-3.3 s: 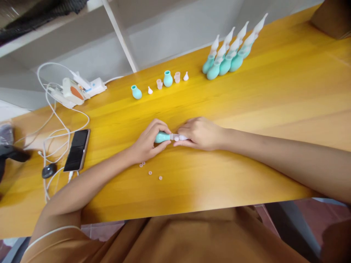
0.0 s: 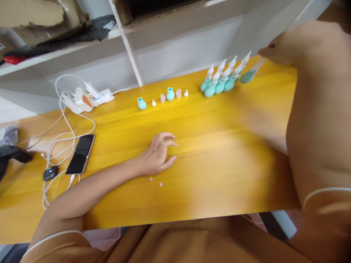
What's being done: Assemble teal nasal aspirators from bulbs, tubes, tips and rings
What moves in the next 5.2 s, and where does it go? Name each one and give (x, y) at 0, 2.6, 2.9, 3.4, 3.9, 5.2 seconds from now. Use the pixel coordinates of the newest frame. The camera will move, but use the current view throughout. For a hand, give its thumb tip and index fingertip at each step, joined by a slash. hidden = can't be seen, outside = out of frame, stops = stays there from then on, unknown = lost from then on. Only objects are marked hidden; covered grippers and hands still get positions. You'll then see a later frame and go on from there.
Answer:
white nozzle tip: (186, 94) (184, 99) (170, 119) (173, 139) (172, 136) (166, 143)
left hand: (174, 157)/(177, 146) (161, 186)/(161, 183) (165, 167)/(161, 164) (167, 142)/(162, 137) (168, 143)/(163, 139) (168, 149)/(159, 143)

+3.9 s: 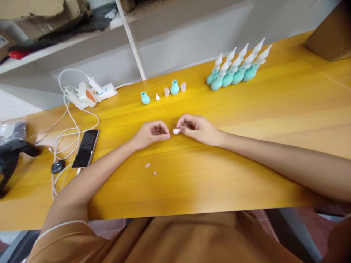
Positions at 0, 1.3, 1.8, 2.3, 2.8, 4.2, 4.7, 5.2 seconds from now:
white nozzle tip: (176, 131) (170, 137) (170, 138) (171, 136) (171, 135) (174, 139) stops
clear connector tube: (184, 87) (184, 87) (184, 87) (184, 87) (184, 87) (186, 87) (187, 84) (182, 109)
left hand: (172, 138)/(166, 134) (172, 144)/(163, 138) (171, 146)/(163, 137) (171, 139)/(164, 135) (167, 132)/(166, 133) (157, 158)/(158, 153) (155, 171)/(154, 175) (166, 129)/(160, 128)
right hand: (176, 131)/(178, 129) (172, 136)/(172, 135) (172, 136)/(172, 135) (173, 135)/(173, 134) (173, 134)/(174, 132) (181, 89)/(185, 89) (181, 87)/(185, 86) (176, 108)/(181, 113)

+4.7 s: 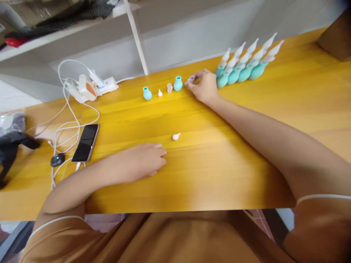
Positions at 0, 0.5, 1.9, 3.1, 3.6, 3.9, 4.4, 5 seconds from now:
clear connector tube: (191, 80) (186, 105) (181, 123) (183, 123) (180, 128) (179, 131) (181, 134) (175, 126)
left hand: (155, 167)/(154, 171) (168, 125)/(162, 124) (174, 133)/(176, 126) (173, 135)/(178, 125) (174, 135)/(173, 123) (176, 137)/(172, 133) (178, 139)/(173, 135) (175, 132)/(171, 126)
right hand: (185, 82)/(189, 82) (179, 104)/(184, 109) (173, 135)/(178, 126) (174, 132)/(177, 126) (173, 139)/(174, 130) (174, 142)/(174, 132) (174, 146)/(175, 135) (176, 138)/(174, 124)

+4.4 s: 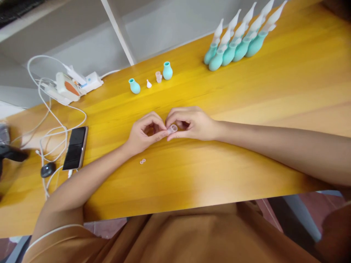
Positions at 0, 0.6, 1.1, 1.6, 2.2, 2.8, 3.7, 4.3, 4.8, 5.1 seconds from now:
white nozzle tip: (169, 131) (169, 131) (168, 131) (168, 117) (170, 118) (170, 118) (170, 121) hidden hidden hidden
clear connector tube: (172, 129) (165, 121) (154, 117) (157, 119) (159, 120) (159, 121) (159, 122) (180, 137) (177, 133) (173, 133)
left hand: (171, 135)/(165, 132) (167, 128)/(162, 122) (153, 118)/(152, 117) (163, 121)/(158, 118) (165, 123)/(159, 120) (166, 123)/(159, 122) (166, 127)/(159, 122) (180, 142)/(175, 144) (180, 145)/(169, 132) (176, 139)/(167, 128)
right hand: (168, 142)/(168, 130) (168, 135)/(164, 119) (171, 134)/(166, 131) (168, 123)/(167, 114) (171, 122)/(170, 116) (170, 122)/(169, 118) (171, 126)/(169, 122) (167, 126)/(166, 131) (170, 121)/(165, 125) (171, 121)/(166, 124)

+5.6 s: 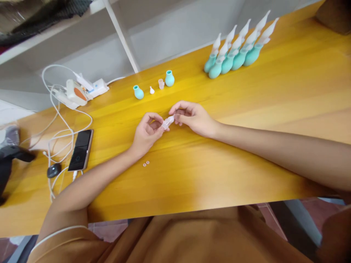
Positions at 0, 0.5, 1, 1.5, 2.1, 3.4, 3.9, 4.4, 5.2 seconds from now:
white nozzle tip: (171, 119) (171, 118) (173, 118) (172, 119) (173, 122) (167, 122) (172, 112) (172, 65) (184, 120)
clear connector tube: (166, 125) (163, 121) (164, 121) (163, 124) (163, 125) (159, 125) (164, 112) (167, 62) (175, 120)
teal bulb: (169, 79) (169, 79) (169, 79) (169, 79) (169, 79) (169, 79) (169, 79) (168, 80) (159, 127)
left hand: (169, 128)/(160, 121) (163, 122)/(158, 119) (164, 124)/(164, 117) (169, 127)/(163, 120) (167, 130)/(164, 122) (163, 126)/(161, 121) (152, 124)/(155, 112) (146, 115)/(151, 113) (163, 130)/(166, 127)
right hand: (172, 120)/(172, 115) (169, 124)/(172, 116) (168, 123)/(172, 116) (168, 128)/(170, 119) (168, 131)/(170, 121) (168, 118)/(168, 119) (173, 104)/(180, 119) (169, 45)/(171, 67) (184, 115)/(191, 129)

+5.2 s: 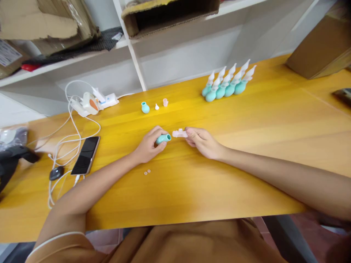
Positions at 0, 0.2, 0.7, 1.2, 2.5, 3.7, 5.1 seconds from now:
white nozzle tip: (185, 134) (185, 136) (185, 143) (185, 148) (185, 151) (185, 154) (185, 155)
clear connector tube: (178, 134) (177, 136) (177, 143) (178, 148) (178, 152) (178, 154) (178, 155)
teal bulb: (163, 139) (163, 140) (164, 145) (165, 147) (167, 152) (168, 155) (168, 156)
left hand: (167, 141)/(169, 139) (168, 143)/(170, 139) (173, 148)/(173, 143) (175, 152)/(173, 146) (176, 157)/(173, 148) (178, 162)/(174, 152) (178, 160)/(174, 153)
right hand: (186, 130)/(191, 142) (184, 132)/(191, 142) (178, 148)/(190, 149) (181, 155)/(192, 148) (181, 159)/(187, 154) (182, 163)/(187, 156) (179, 163)/(188, 157)

